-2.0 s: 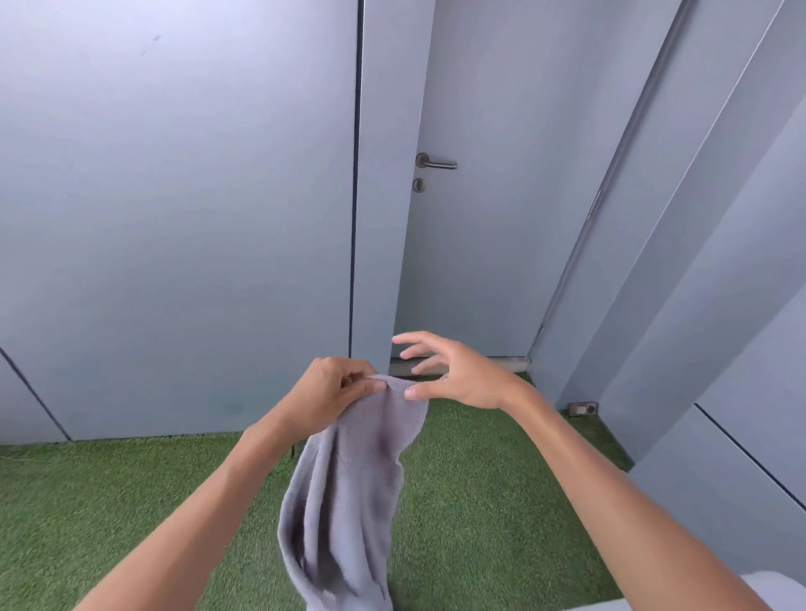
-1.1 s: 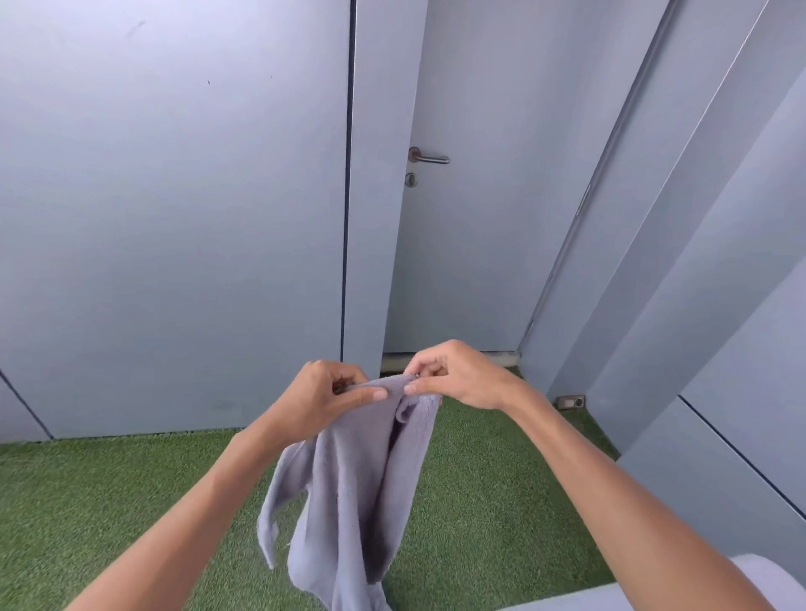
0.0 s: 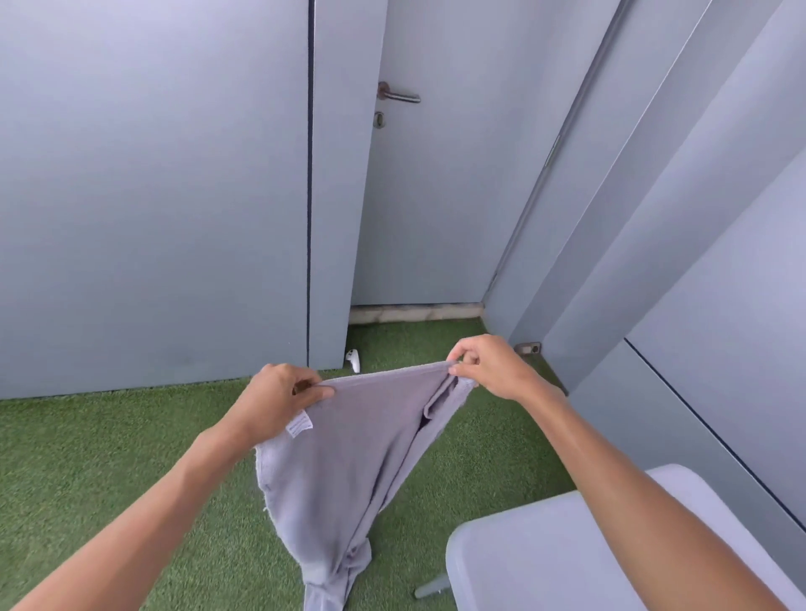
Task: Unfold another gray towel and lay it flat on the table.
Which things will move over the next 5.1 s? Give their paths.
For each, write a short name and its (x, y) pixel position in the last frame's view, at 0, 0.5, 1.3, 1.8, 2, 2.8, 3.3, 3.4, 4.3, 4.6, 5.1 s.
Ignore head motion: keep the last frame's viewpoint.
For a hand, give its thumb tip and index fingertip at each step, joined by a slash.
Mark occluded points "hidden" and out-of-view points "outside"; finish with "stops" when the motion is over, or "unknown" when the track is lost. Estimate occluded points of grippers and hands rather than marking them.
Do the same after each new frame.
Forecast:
gray towel: (343, 466) (431, 530) (549, 489) (582, 502) (601, 518) outside outside outside hidden hidden hidden
left hand: (331, 388)/(312, 402) (435, 477)/(440, 486) (480, 532)/(474, 526) (472, 565)/(469, 561) (484, 607)/(481, 605) outside unknown
right hand: (451, 370)/(449, 363) (587, 481)/(585, 484) (701, 460)/(694, 455) (737, 505)/(727, 502) (762, 536)/(753, 532) outside outside outside unknown

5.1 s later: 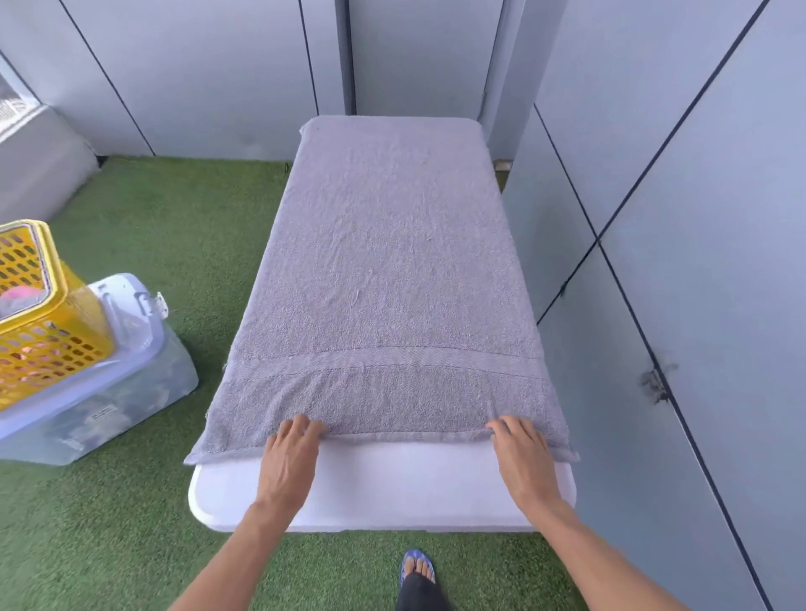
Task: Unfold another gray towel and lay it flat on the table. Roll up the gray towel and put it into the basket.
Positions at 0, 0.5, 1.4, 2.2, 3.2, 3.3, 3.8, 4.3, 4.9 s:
gray towel: (388, 265) (383, 257) (369, 250) (368, 247) (365, 250) stops
left hand: (308, 457)/(319, 444) (233, 479)/(253, 450) (224, 461)/(231, 456) (221, 482)/(229, 451) (208, 462)/(223, 453) (211, 468)/(223, 456) (204, 475)/(224, 455) (217, 445)/(223, 443) (226, 454)/(233, 442)
right hand: (504, 458)/(492, 441) (541, 474)/(522, 448) (556, 478)/(537, 463) (543, 474)/(532, 448) (547, 454)/(542, 449) (542, 459)/(534, 453) (556, 464)/(542, 452) (543, 451)/(540, 444) (543, 460)/(540, 447)

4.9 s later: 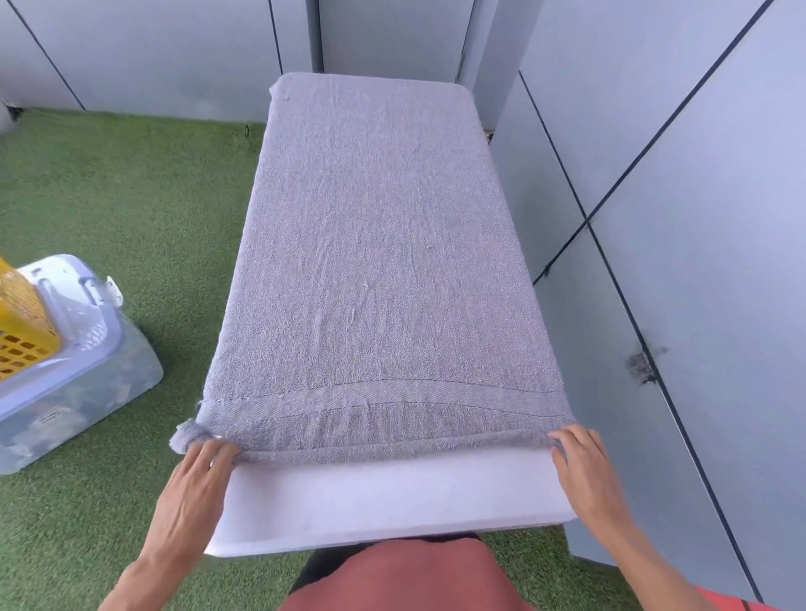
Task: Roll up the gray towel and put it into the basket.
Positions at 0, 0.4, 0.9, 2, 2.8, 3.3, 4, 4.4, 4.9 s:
left hand: (222, 475)/(230, 461) (227, 454)/(221, 449) (202, 489)/(222, 451) (219, 444)/(226, 421) (229, 462)/(229, 437) (231, 443)/(238, 430) (224, 442)/(234, 422) (229, 428)/(234, 423) (223, 431)/(238, 415)
right hand: (558, 457)/(555, 444) (559, 441)/(557, 438) (550, 453)/(548, 432) (557, 433)/(544, 415) (558, 435)/(546, 426) (555, 425)/(548, 415) (563, 432)/(545, 416) (559, 413)/(554, 408) (562, 424)/(548, 410)

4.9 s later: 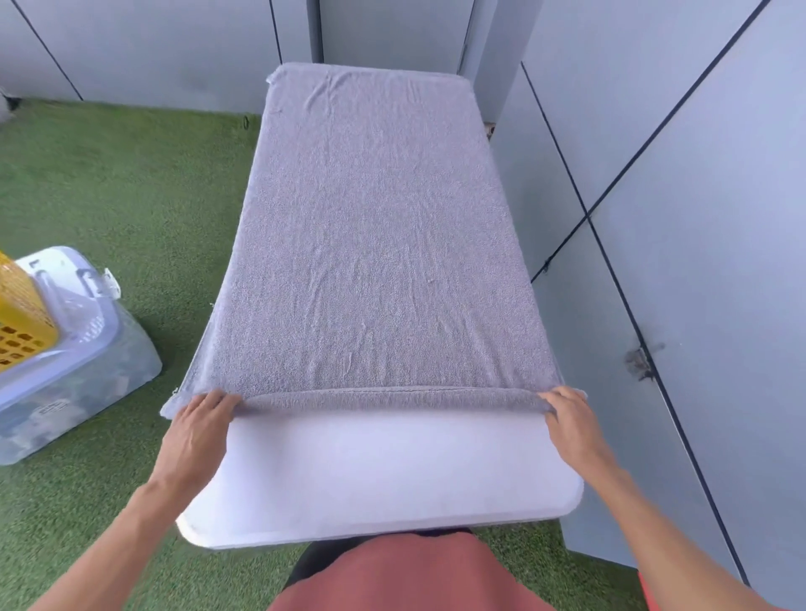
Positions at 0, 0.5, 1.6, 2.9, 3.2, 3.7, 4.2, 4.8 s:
left hand: (217, 423)/(232, 408) (212, 429)/(224, 414) (228, 449)/(231, 414) (215, 406)/(228, 398) (218, 393)/(221, 382) (223, 404)/(235, 390) (227, 402)/(235, 390) (226, 410)/(239, 387)
right hand: (557, 420)/(543, 405) (551, 420)/(542, 403) (536, 433)/(545, 404) (551, 408)/(533, 393) (543, 396)/(540, 378) (551, 399)/(532, 373) (554, 401)/(540, 388) (547, 403)/(528, 373)

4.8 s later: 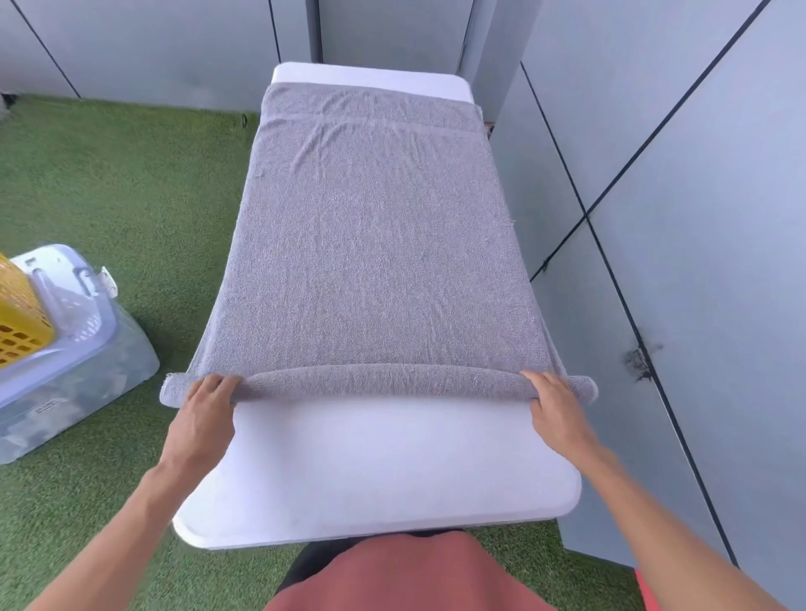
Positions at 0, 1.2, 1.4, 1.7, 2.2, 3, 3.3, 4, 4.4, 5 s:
gray towel: (375, 247) (375, 262) (374, 260) (376, 259) (376, 260) (377, 273) (376, 272) (377, 279) (375, 279) (375, 292)
left hand: (223, 410)/(236, 386) (223, 397)/(235, 382) (220, 413)/(231, 394) (226, 411)/(240, 377) (222, 384)/(231, 372) (227, 387)/(239, 369) (239, 423)/(240, 381) (231, 382)/(238, 374) (240, 413)/(247, 381) (230, 393)/(236, 369)
right hand: (545, 403)/(527, 373) (543, 399)/(529, 382) (524, 400)/(532, 388) (533, 399)/(531, 374) (539, 382)/(535, 368) (536, 391)/(528, 369) (509, 413)/(522, 379) (522, 384)/(521, 369) (515, 392)/(507, 367) (514, 410)/(523, 379)

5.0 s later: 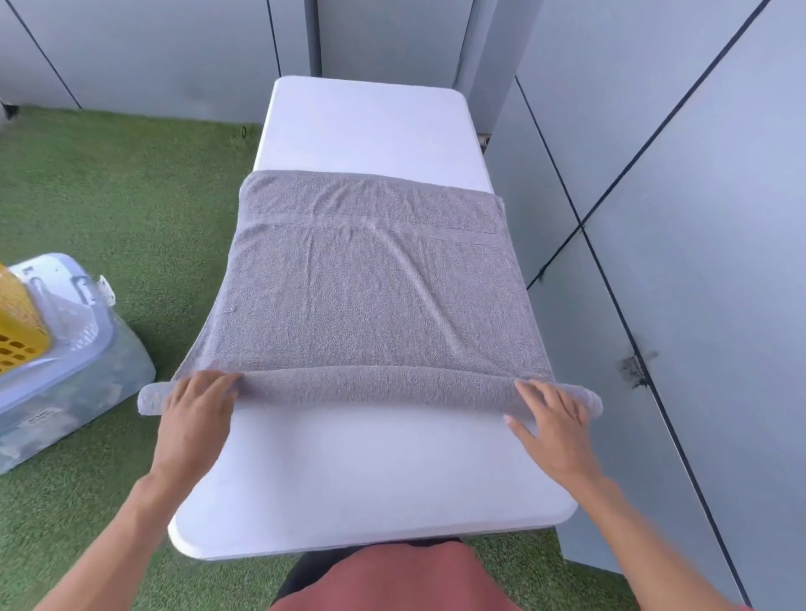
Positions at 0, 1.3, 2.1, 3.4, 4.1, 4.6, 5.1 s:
gray towel: (373, 300) (375, 313) (371, 329) (371, 335) (369, 338) (372, 365) (373, 359)
left hand: (227, 401)/(233, 378) (231, 397)/(252, 377) (229, 416)/(237, 393) (268, 412)/(254, 377) (248, 383)/(249, 364) (245, 410)/(255, 378) (241, 424)/(253, 383)
right hand: (511, 417)/(519, 386) (531, 413)/(521, 387) (521, 419)/(512, 398) (490, 416)/(505, 376) (501, 385)/(506, 363) (510, 414)/(502, 389) (488, 417)/(491, 382)

